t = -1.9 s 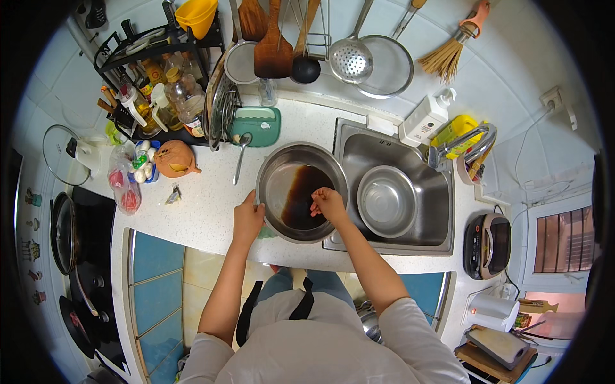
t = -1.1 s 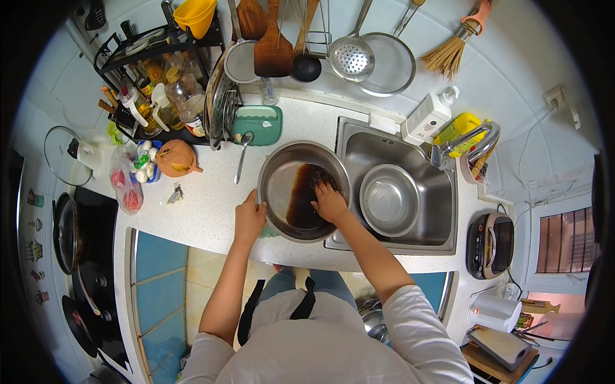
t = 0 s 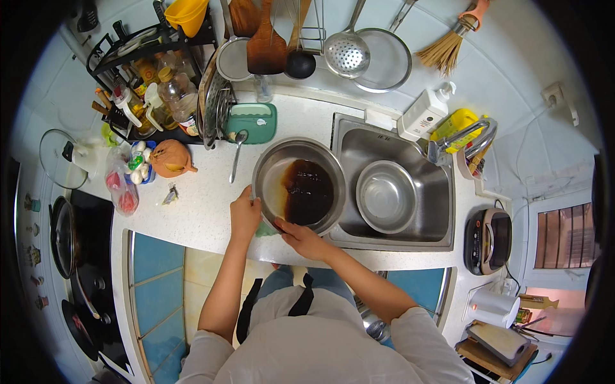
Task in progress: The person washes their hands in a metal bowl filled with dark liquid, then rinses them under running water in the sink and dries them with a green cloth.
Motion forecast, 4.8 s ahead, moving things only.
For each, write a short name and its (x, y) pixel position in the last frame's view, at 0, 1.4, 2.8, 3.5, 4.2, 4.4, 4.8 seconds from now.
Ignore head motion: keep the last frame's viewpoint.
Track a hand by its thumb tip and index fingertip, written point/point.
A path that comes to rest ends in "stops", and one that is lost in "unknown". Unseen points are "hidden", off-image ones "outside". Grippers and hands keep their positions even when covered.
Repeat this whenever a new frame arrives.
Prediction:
left hand: (258, 199)/(254, 185) (254, 209)/(249, 197) (263, 199)/(257, 187) stops
right hand: (283, 236)/(278, 219) (291, 205)/(297, 190) (300, 220)/(311, 219) (300, 226)/(290, 218) (307, 198)/(304, 192) (309, 196)/(304, 191) (313, 193)/(308, 186)

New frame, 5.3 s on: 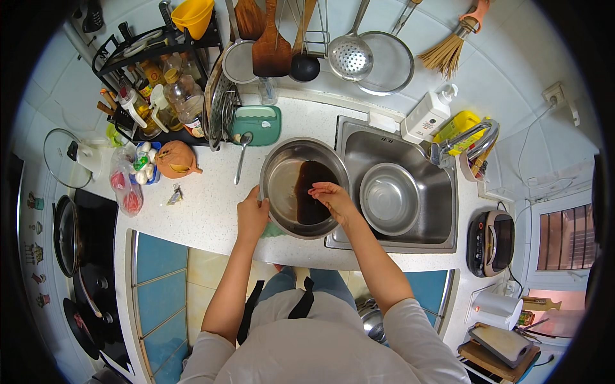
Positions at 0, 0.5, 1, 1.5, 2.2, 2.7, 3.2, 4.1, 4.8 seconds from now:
right hand: (317, 196)/(313, 185) (315, 206)/(307, 198) (303, 230)/(295, 222) (288, 235)/(288, 224) (299, 224)/(291, 216) (300, 234)/(298, 227) (319, 192)/(318, 182) (287, 229)/(282, 226) (299, 208)/(294, 197)

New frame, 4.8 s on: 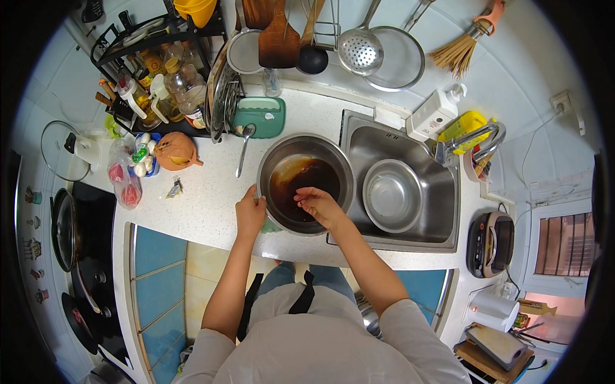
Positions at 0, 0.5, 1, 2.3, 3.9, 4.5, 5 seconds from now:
right hand: (302, 203)/(297, 191) (310, 194)/(304, 185) (311, 189)/(307, 181) (319, 193)/(321, 181) (287, 210)/(283, 202) (311, 186)/(310, 179) (310, 188)/(309, 182)

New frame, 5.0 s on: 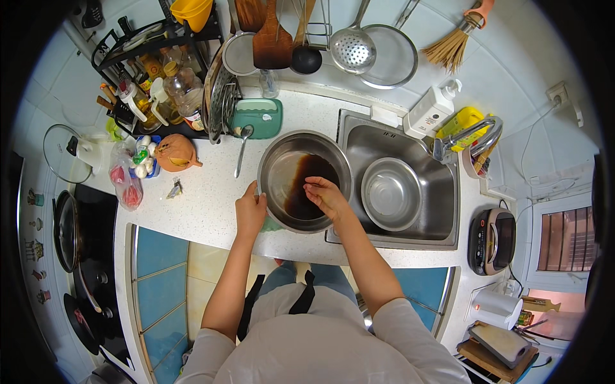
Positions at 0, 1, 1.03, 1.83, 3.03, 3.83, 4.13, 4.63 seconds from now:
left hand: (264, 194)/(257, 182) (262, 195)/(256, 183) (262, 195)/(256, 183) (261, 197)/(255, 185) (259, 200)/(252, 188) (257, 206)/(254, 195) stops
right hand: (308, 186)/(307, 181) (296, 228)/(290, 217) (298, 228)/(292, 218) (285, 229)/(281, 211) (301, 197)/(311, 184) (302, 214)/(302, 197) (283, 206)/(282, 186) (316, 175)/(303, 179)

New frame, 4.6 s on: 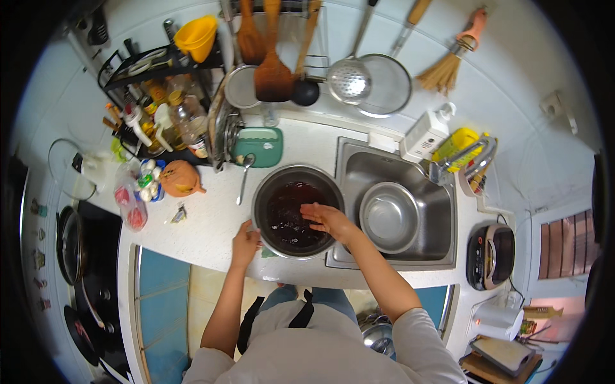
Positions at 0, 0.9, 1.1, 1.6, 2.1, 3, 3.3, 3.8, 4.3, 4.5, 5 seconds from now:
left hand: (258, 231)/(253, 222) (399, 200)/(399, 203) (409, 189)/(413, 194) (405, 190)/(408, 195) (396, 201)/(402, 201) (387, 198)/(383, 206) (399, 198)/(394, 205) (396, 201)/(402, 204) (383, 206)/(385, 207) (375, 211)/(380, 212) (397, 200)/(401, 206)
right hand: (315, 204)/(303, 207) (420, 168)/(429, 164) (413, 167)/(417, 171) (413, 172)/(417, 175) (395, 194)/(383, 193) (393, 201)/(389, 208) (387, 195)/(383, 201) (391, 194)/(382, 198) (401, 207)/(399, 206) (391, 190)/(390, 197) (422, 186)/(419, 189)

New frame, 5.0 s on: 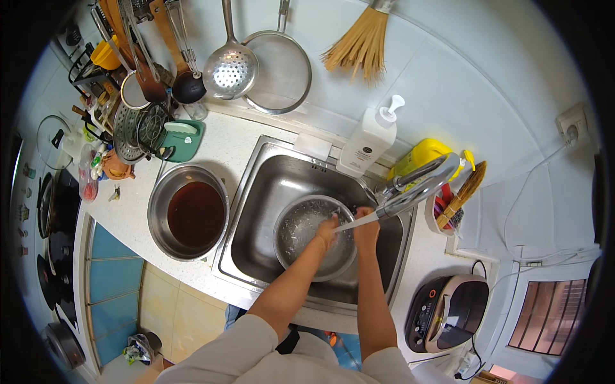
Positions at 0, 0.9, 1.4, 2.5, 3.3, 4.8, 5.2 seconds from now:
large steel bowl of dark liquid: (188, 211) (188, 211) (188, 211) (188, 211) (185, 215) (126, 204) (126, 204)
green cloth: hidden hidden hidden (159, 249) hidden (184, 212) (196, 227)
left hand: (336, 219)/(339, 227) (329, 235)/(325, 232) (342, 239)/(327, 204) (279, 234)/(272, 210) (161, 214)/(159, 216) (106, 200)/(105, 196) (177, 213)/(183, 210)
right hand: (361, 210)/(358, 212) (352, 237)/(356, 238) (351, 241)/(359, 222) (330, 228)/(338, 212) (236, 241)/(234, 236) (191, 237)/(192, 230) (240, 214)/(234, 206)

